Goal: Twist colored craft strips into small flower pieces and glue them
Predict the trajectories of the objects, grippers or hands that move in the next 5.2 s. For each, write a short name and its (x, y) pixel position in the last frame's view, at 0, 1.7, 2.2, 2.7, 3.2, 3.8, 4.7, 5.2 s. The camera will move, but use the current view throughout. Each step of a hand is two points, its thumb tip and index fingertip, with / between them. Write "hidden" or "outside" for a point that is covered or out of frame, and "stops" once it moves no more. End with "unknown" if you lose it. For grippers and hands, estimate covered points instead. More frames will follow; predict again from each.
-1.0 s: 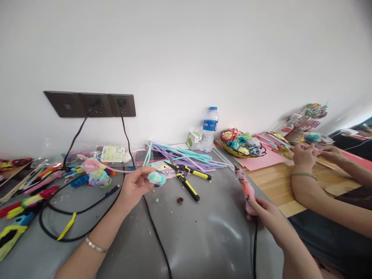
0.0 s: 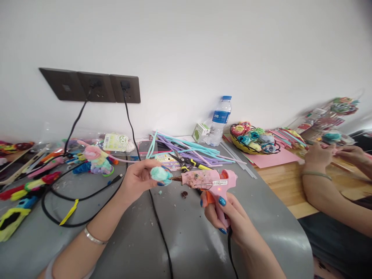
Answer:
teal pipe-cleaner flower on a stem: (160, 175) (159, 173) (159, 165) (158, 160) (158, 160) (156, 159) (154, 157) (152, 155)
pink hot glue gun: (212, 183) (236, 206) (265, 179) (260, 189) (256, 190) stops
yellow and black shears: (189, 164) (189, 164) (189, 164) (189, 164) (189, 164) (193, 169) (215, 186) (227, 197)
left hand: (162, 183)/(161, 169) (162, 179)/(159, 169) (161, 171)/(159, 161) (160, 165)/(156, 158) (160, 165)/(156, 157) (159, 163)/(154, 156) (157, 161)/(154, 154) (156, 160)/(153, 154)
right hand: (216, 195)/(202, 209) (223, 220)/(219, 225) (266, 185)/(246, 189) (253, 188)/(263, 213) unknown

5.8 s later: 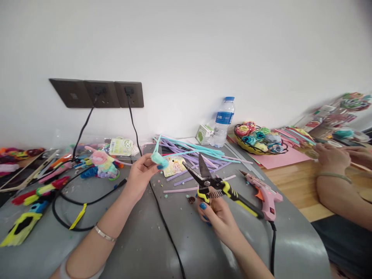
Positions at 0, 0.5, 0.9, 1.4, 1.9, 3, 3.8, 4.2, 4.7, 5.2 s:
yellow and black shears: (212, 186) (196, 181) (195, 181) (194, 180) (190, 178) (186, 177) (186, 178) (184, 176) (182, 174) (181, 176)
left hand: (162, 163)/(159, 159) (165, 167)/(160, 161) (167, 172)/(160, 161) (164, 171)/(160, 163) (163, 173)/(161, 162) (155, 163)/(162, 162) (156, 164)/(162, 159) (155, 161)/(160, 158) (154, 159)/(158, 155) (153, 157)/(157, 154)
right hand: (203, 201)/(201, 206) (189, 194)/(191, 203) (189, 195)/(191, 203) (191, 194)/(194, 204) (191, 192)/(193, 201) (187, 191)/(192, 200) (187, 189)/(189, 198) (186, 187)/(189, 196) (184, 184)/(188, 194) (182, 182)/(187, 194)

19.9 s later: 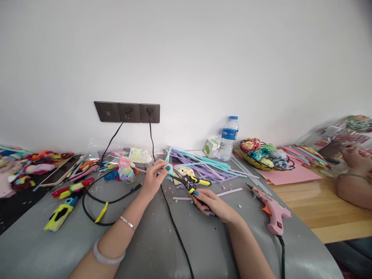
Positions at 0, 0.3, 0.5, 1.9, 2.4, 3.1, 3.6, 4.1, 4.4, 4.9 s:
teal pipe-cleaner flower on a stem: (169, 169) (169, 169) (168, 169) (167, 169) (168, 166) (168, 161) (170, 160) (173, 162) (176, 165) (182, 173)
yellow and black shears: (191, 183) (191, 183) (191, 183) (195, 180) (199, 178) (199, 178) (214, 179) (201, 187) (199, 190) (207, 202)
left hand: (170, 166)/(172, 170) (170, 167)/(172, 171) (170, 166)/(172, 171) (167, 162)/(167, 164) (164, 160)/(162, 166) (165, 162)/(165, 164) (170, 164)/(169, 162) (171, 165)/(170, 163) (172, 167)/(171, 165) (178, 173)/(179, 171)
right hand: (193, 191)/(198, 203) (193, 191)/(197, 203) (193, 191)/(198, 203) (195, 187)/(198, 199) (199, 185)/(199, 196) (199, 184)/(199, 196) (212, 189)/(209, 201) (198, 193)/(203, 205) (202, 191)/(205, 200) (190, 177)/(186, 167)

